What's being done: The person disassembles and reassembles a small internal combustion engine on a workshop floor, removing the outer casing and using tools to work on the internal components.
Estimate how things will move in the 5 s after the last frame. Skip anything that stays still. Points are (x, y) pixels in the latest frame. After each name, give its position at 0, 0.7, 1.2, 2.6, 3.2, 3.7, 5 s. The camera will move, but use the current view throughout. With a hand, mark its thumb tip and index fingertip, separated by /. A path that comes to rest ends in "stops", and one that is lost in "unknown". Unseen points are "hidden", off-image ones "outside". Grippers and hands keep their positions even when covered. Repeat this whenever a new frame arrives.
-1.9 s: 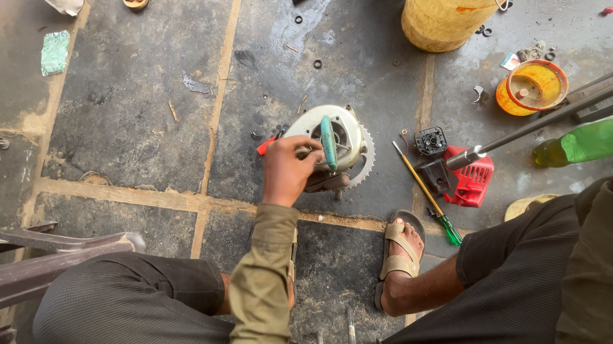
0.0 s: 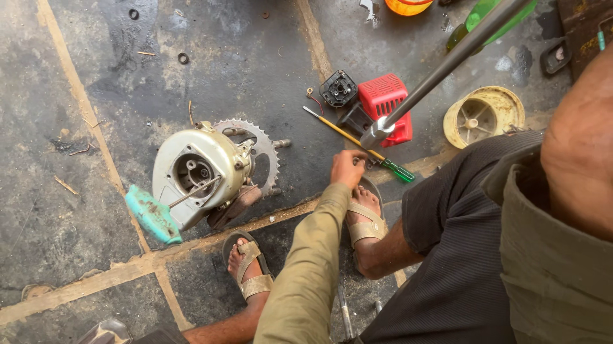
small engine with silver casing: (203, 177) (203, 177) (203, 177) (203, 177) (203, 177) (211, 161) (220, 169)
teal-handled T wrench: (158, 212) (158, 212) (158, 212) (330, 131) (324, 137) (317, 142) (317, 142)
long steel T socket wrench: hidden hidden hidden (429, 22) (421, 52) (466, 61) (449, 167)
small round metal pulley: (356, 161) (320, 186) (213, 194) (332, 149) (326, 155) (320, 163) (320, 163)
left hand: (362, 160)/(363, 154) (328, 194)/(321, 180) (233, 176)/(229, 180) (342, 149)/(334, 141) (327, 157)/(323, 136) (217, 201)/(165, 190) (233, 205)/(164, 187)

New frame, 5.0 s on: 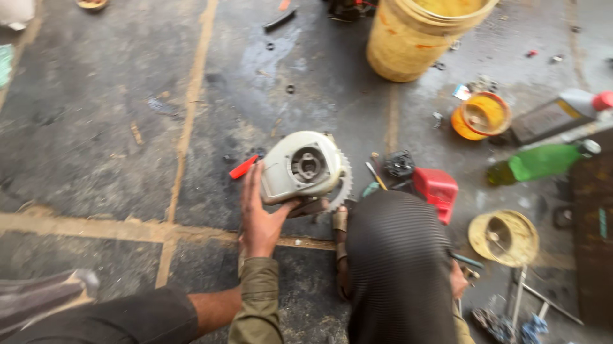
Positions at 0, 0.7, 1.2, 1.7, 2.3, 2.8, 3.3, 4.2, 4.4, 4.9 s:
small engine with silver casing: (302, 170) (298, 171) (300, 171) (298, 171) (307, 177) (313, 180) (310, 180) (312, 181) (313, 182) (316, 187)
long steel T socket wrench: (466, 261) (382, 302) stops
left hand: (299, 203)/(257, 160) (300, 204)/(252, 163) (296, 196)/(266, 174) (307, 204)/(265, 179) (294, 203)/(276, 193) (305, 201)/(276, 187) (309, 202)/(270, 182) (314, 208)/(275, 181) (314, 210)/(277, 181) (328, 229)/(278, 192)
right hand: (429, 249)/(437, 247) (442, 160)/(441, 146) (324, 175)/(322, 138) (330, 194)/(322, 145) (354, 197)/(344, 171) (358, 200)/(350, 178) (349, 206)/(343, 177) (350, 208)/(317, 164) (353, 203)/(315, 165) (321, 169)/(332, 142)

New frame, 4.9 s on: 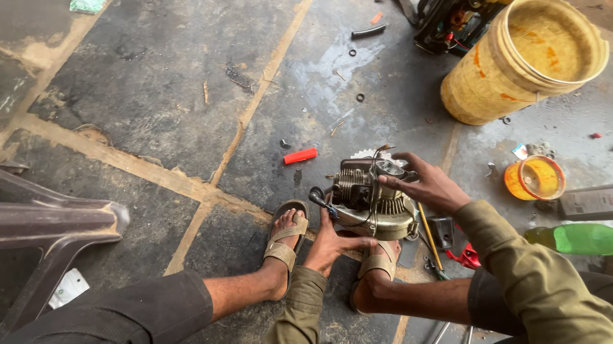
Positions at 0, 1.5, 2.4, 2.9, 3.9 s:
small engine with silver casing: (372, 199) (370, 198) (370, 193) (369, 193) (386, 198)
left hand: (373, 244)/(325, 192) (363, 221)/(328, 187) (366, 233)/(328, 191) (337, 210)/(329, 201) (338, 192)/(342, 208)
right hand: (384, 183)/(395, 159) (382, 198)/(387, 155) (400, 234)/(393, 188) (387, 232)/(396, 188) (408, 206)/(412, 167)

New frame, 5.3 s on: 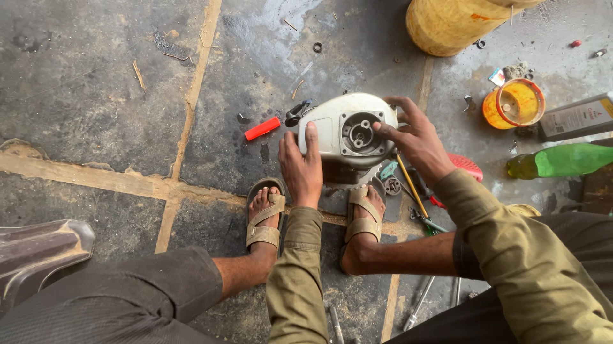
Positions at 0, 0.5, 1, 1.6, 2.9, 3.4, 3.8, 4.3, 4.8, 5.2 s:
small engine with silver casing: (349, 132) (343, 135) (346, 131) (348, 130) (350, 127) (357, 130) (363, 114) (363, 113) (358, 130) (349, 148)
left hand: (312, 129)/(308, 140) (305, 128)/(283, 118) (302, 89)/(288, 65) (343, 178)/(347, 87) (327, 175)/(348, 86) (336, 171)/(333, 86) (332, 143)/(341, 70) (333, 133)/(343, 81) (324, 150)/(344, 123) (317, 179)/(338, 157)
right hand: (376, 127)/(385, 105) (436, 107)/(444, 73) (574, 135)/(586, 112) (535, 146)/(555, 115) (387, 163)/(372, 87) (367, 136)/(372, 102) (380, 132)/(385, 92) (376, 146)/(391, 96) (373, 171)/(387, 137) (377, 182)/(374, 160)

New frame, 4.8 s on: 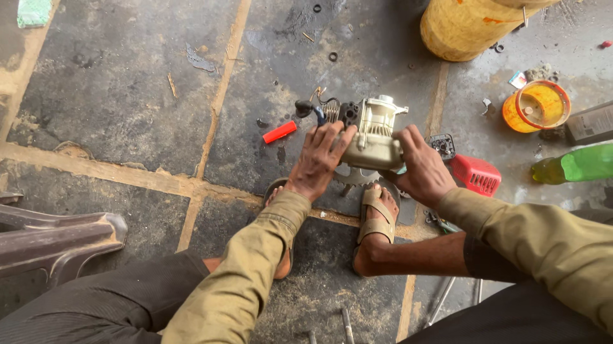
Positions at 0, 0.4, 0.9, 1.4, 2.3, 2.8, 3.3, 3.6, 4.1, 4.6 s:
small engine with silver casing: (364, 134) (356, 151) (348, 154) (347, 159) (345, 170) (345, 143) stops
left hand: (334, 153)/(352, 127) (327, 182)/(346, 160) (333, 186)/(305, 174) (346, 183)/(296, 175) (352, 201)/(331, 176) (356, 178)/(321, 160) (345, 175)/(281, 152) (356, 177)/(288, 126) (320, 121)/(307, 112) (302, 134)/(294, 112)
right hand: (381, 175)/(395, 141) (387, 186)/(382, 164) (386, 183)/(371, 169) (376, 205)/(376, 165) (349, 182)/(367, 137) (363, 167)/(367, 114) (373, 163)/(371, 112) (377, 164)/(370, 112) (375, 165)/(367, 109) (366, 147)/(384, 116)

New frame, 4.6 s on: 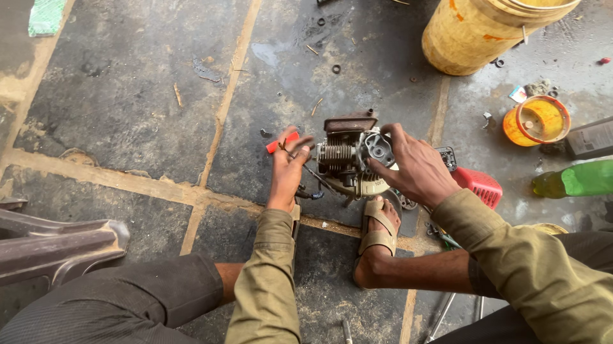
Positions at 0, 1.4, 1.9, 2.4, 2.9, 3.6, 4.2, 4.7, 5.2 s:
small engine with silver casing: (351, 158) (363, 158) (364, 158) (366, 159) (365, 159) (363, 170) (368, 166) stops
left hand: (306, 147)/(299, 126) (355, 181)/(373, 111) (354, 179)/(375, 111) (353, 176)/(375, 112) (353, 179)/(377, 111) (344, 180)/(387, 124) (346, 183)/(387, 123) (356, 185)/(388, 123) (353, 184)/(386, 121)
right hand: (369, 162)/(387, 132) (369, 167)/(388, 146) (370, 166)/(381, 139) (368, 164)/(384, 144) (365, 161)/(387, 147) (366, 178)/(367, 144) (389, 175)/(366, 155) (374, 179)/(385, 154) (384, 170)/(363, 143)

